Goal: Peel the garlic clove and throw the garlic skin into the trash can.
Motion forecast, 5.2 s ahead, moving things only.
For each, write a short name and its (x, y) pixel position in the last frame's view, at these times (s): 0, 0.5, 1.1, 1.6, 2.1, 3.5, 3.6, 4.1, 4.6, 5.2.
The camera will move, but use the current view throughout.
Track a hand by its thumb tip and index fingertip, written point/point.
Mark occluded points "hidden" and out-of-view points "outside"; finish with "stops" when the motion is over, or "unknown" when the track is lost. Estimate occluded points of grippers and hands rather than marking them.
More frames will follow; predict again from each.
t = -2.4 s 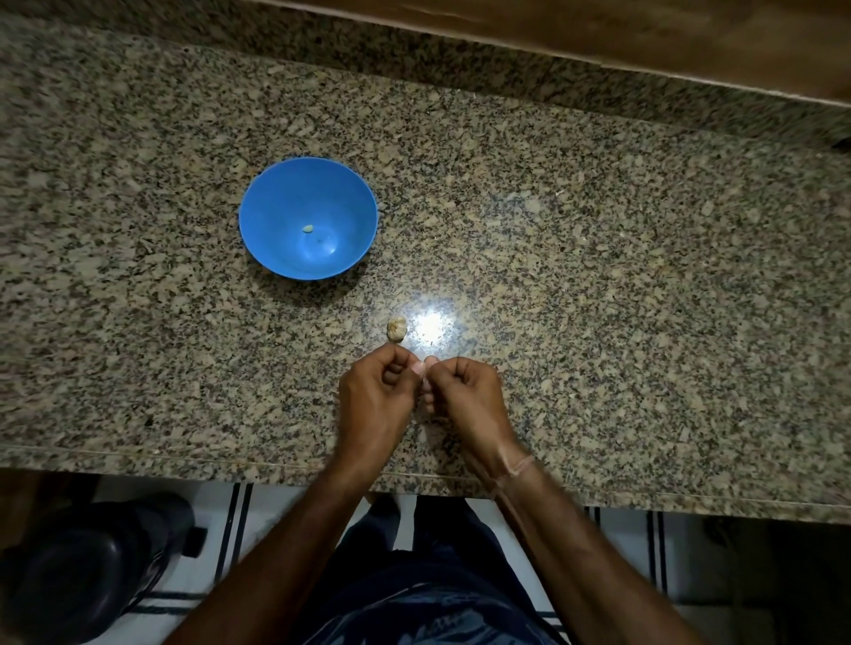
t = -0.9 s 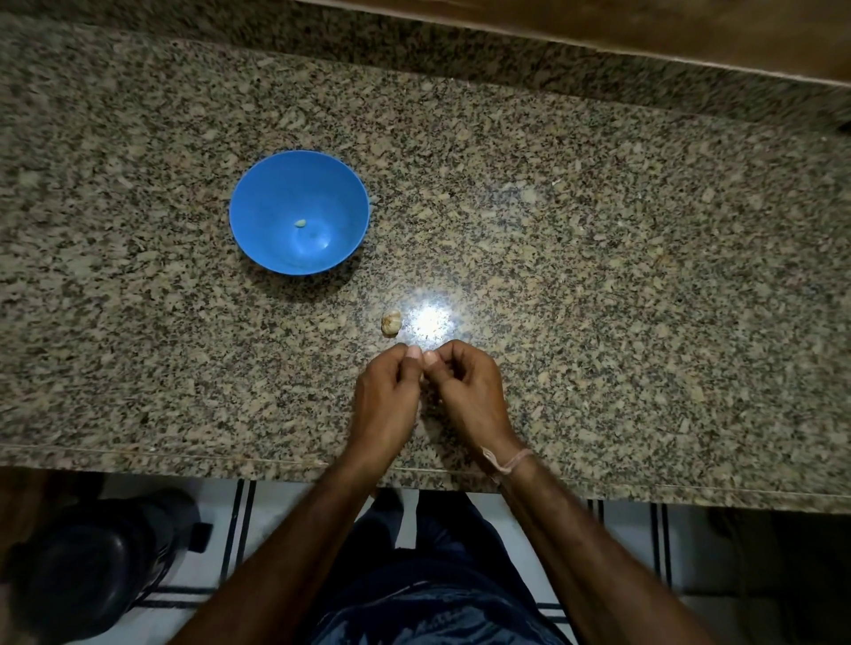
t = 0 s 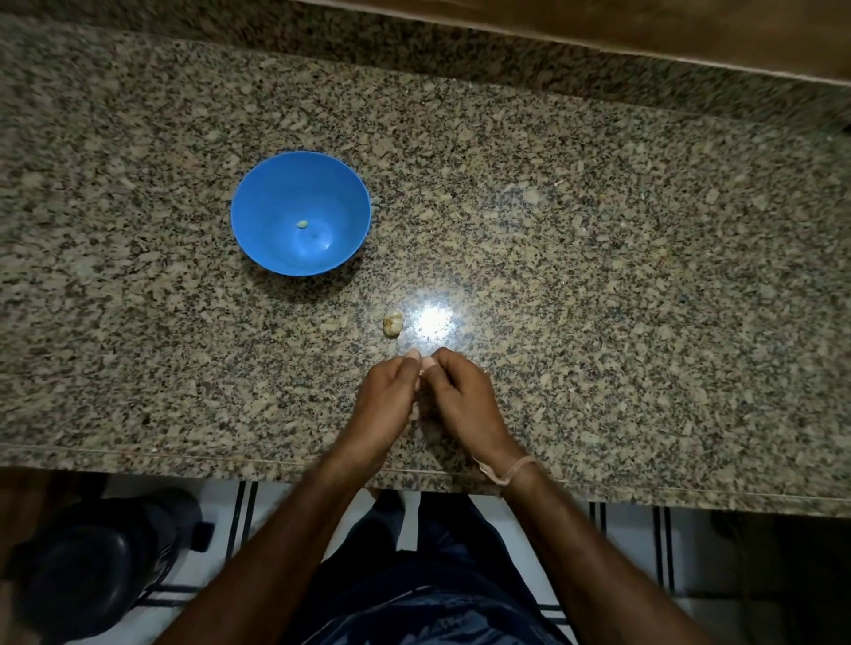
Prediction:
left hand: (417, 349)/(424, 389) (413, 358)/(420, 361) (410, 355)/(422, 371) (413, 350)/(418, 364) (408, 354)/(420, 361) (421, 361)/(424, 357) (422, 359)/(426, 358) (425, 354)/(425, 354) (426, 357)/(429, 364) (427, 354)/(428, 356)
right hand: (425, 360)/(429, 386) (425, 361)/(422, 379) (425, 363)/(434, 382) (423, 363)/(421, 357) (423, 367)/(422, 364) (434, 366)/(433, 360) stops

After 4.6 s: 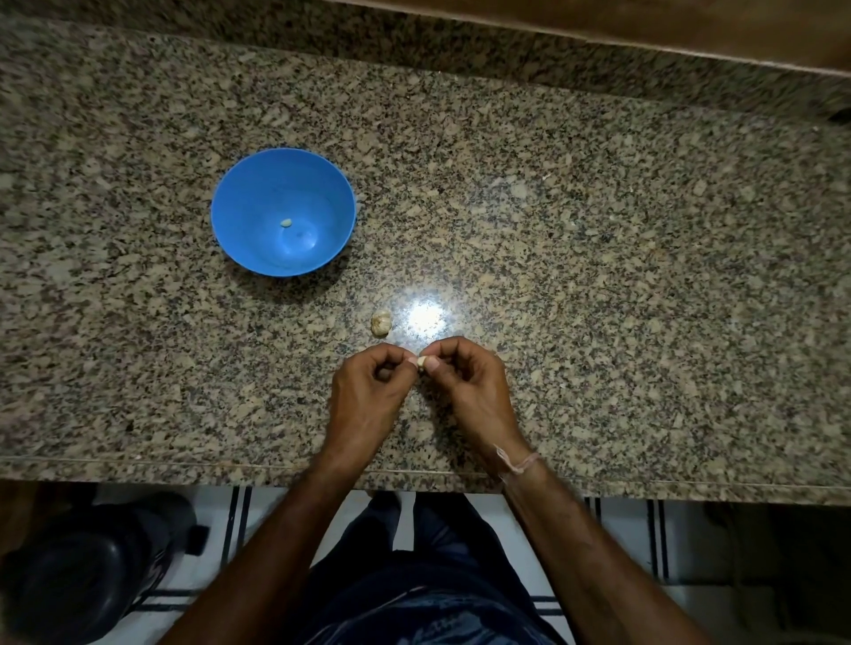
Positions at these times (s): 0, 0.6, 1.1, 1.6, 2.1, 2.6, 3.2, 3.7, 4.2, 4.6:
small garlic clove: (422, 360) (421, 355) (410, 351) (419, 354) (350, 357) (359, 359) (370, 362) hidden hidden hidden
papery garlic skin: hidden hidden hidden hidden (434, 365) (434, 379) (406, 384) (351, 430) outside outside
left hand: (414, 357)/(418, 364) (415, 354)/(417, 355) (404, 346)/(416, 357) (417, 353)/(419, 346) (354, 367)/(351, 352) (420, 381)/(419, 375) (394, 389)/(407, 399) (342, 432)/(347, 437) outside outside
right hand: (428, 361)/(425, 358) (428, 357)/(426, 354) (424, 355)/(418, 345) (426, 347)/(423, 358) (447, 366)/(440, 344) (452, 381)/(452, 362) (437, 368)/(432, 371) (358, 421)/(358, 445) outside outside

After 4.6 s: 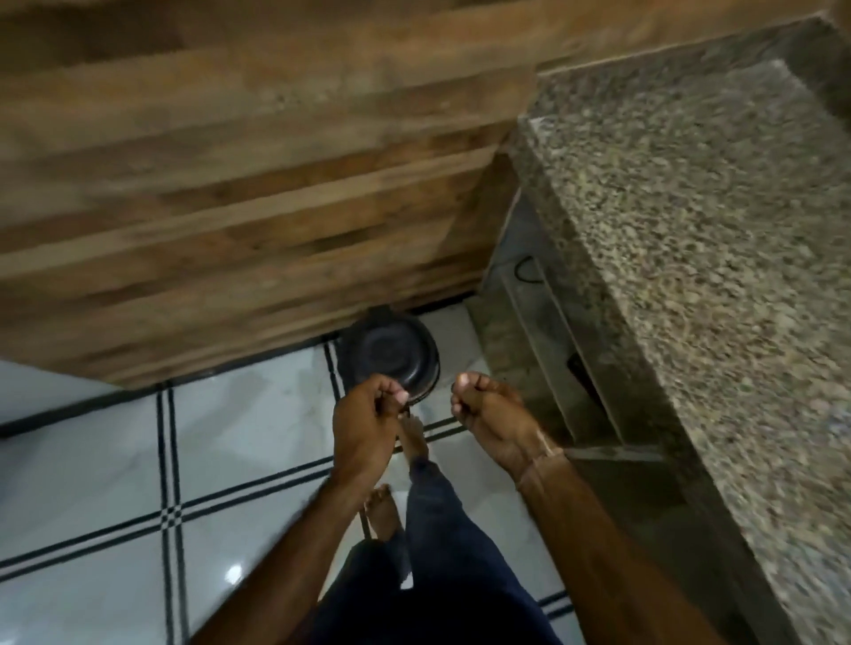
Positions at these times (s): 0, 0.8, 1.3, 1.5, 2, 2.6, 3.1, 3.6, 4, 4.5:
left hand: (399, 396)/(403, 398) (378, 352)/(376, 358) (380, 348)/(382, 356) (381, 337)/(389, 349) (406, 326)/(391, 310) (744, 528)/(730, 470) outside outside outside outside
right hand: (455, 386)/(453, 388) (392, 357)/(389, 350) (390, 347)/(388, 349) (378, 333)/(374, 343) (426, 340)/(416, 338) (756, 551)/(763, 516) outside outside outside outside

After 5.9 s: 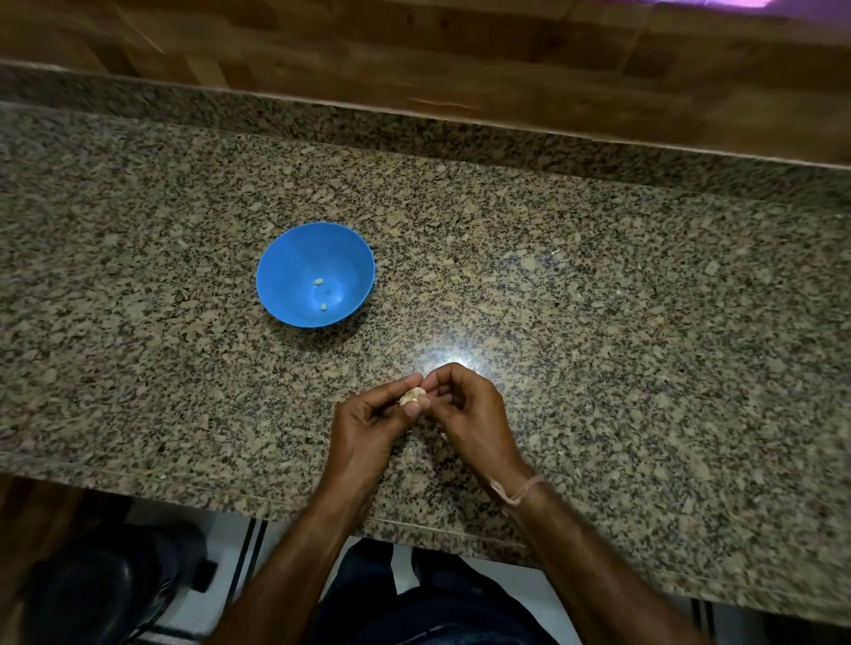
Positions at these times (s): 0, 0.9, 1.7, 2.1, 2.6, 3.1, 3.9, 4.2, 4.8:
garlic bulb: (414, 398) (396, 377) stops
pale garlic clove: hidden (441, 409) hidden hidden (418, 424) (421, 411) (426, 426) (427, 428) (439, 415)
left hand: (423, 406)/(420, 376) (407, 400)/(386, 357) (406, 430)/(386, 412) (406, 431)/(387, 414) (410, 425)/(413, 420) (412, 412)/(418, 407) (417, 426)/(416, 422) (417, 426)/(417, 424) (404, 428)/(410, 427)
right hand: (418, 398)/(425, 390) (438, 410)/(439, 410) (435, 428)/(426, 431) (440, 423)/(429, 425) (416, 432)/(417, 430) (429, 412)/(425, 415) (432, 421)/(431, 432) (433, 422)/(432, 433) (442, 411)/(434, 426)

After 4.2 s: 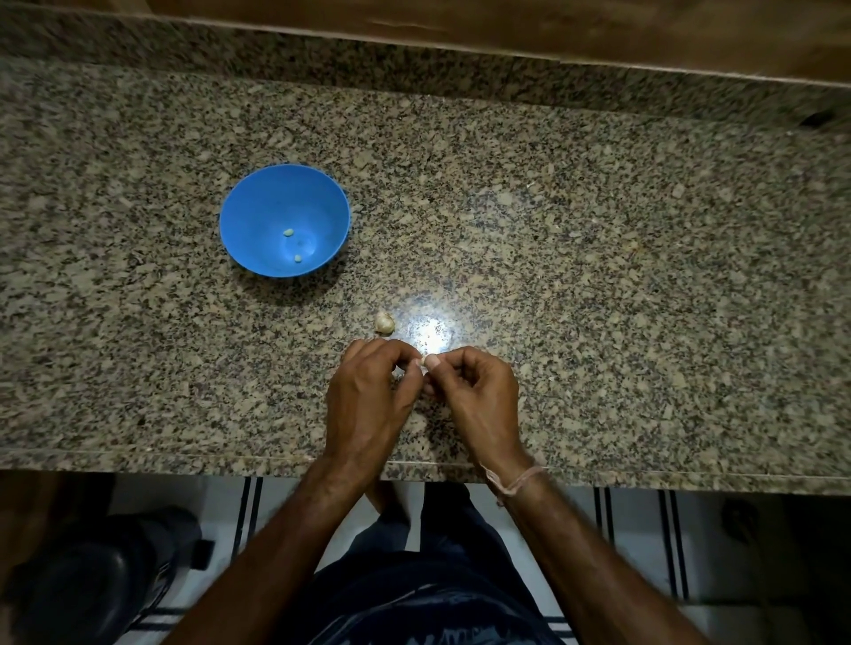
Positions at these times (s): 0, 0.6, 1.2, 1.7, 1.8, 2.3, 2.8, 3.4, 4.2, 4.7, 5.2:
left hand: (413, 364)/(413, 362) (399, 369)/(405, 368) (405, 359)/(408, 358) (404, 353)/(411, 356) (402, 354)/(409, 356) (406, 354)/(413, 360) (396, 359)/(404, 376) (414, 361)/(414, 359) (409, 360)/(413, 372) (413, 355)/(412, 377) (415, 353)/(427, 376)
right hand: (429, 357)/(430, 368) (436, 348)/(429, 365) (422, 362)/(419, 361) (415, 364)/(415, 358) (414, 363)/(415, 355) (415, 363)/(413, 353) (433, 359)/(433, 347) (422, 363)/(424, 356) (419, 370)/(419, 368) (426, 349)/(433, 378) (426, 351)/(433, 378)

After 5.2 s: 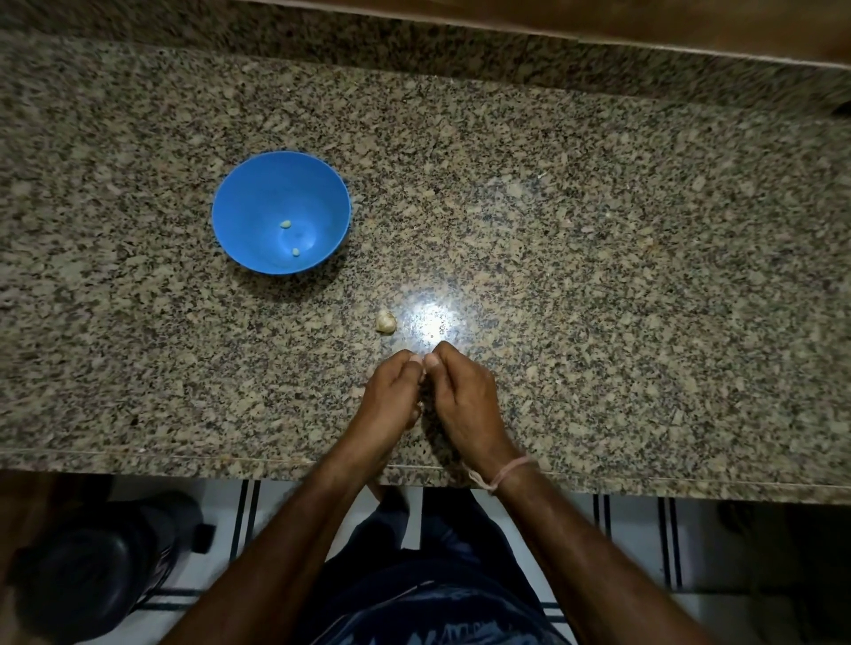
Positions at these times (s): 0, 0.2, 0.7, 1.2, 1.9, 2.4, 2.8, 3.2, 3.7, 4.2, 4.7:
left hand: (418, 355)/(430, 379) (413, 350)/(421, 365) (416, 363)/(422, 378) (418, 358)/(413, 379) (417, 360)/(423, 371) (419, 365)/(427, 372) (418, 366)/(427, 369) (420, 357)/(426, 363) stops
right hand: (430, 353)/(436, 382) (426, 347)/(426, 379) (429, 358)/(434, 380) (429, 360)/(425, 388) (433, 366)/(432, 357) (435, 369)/(434, 360) (434, 365)/(428, 356) stops

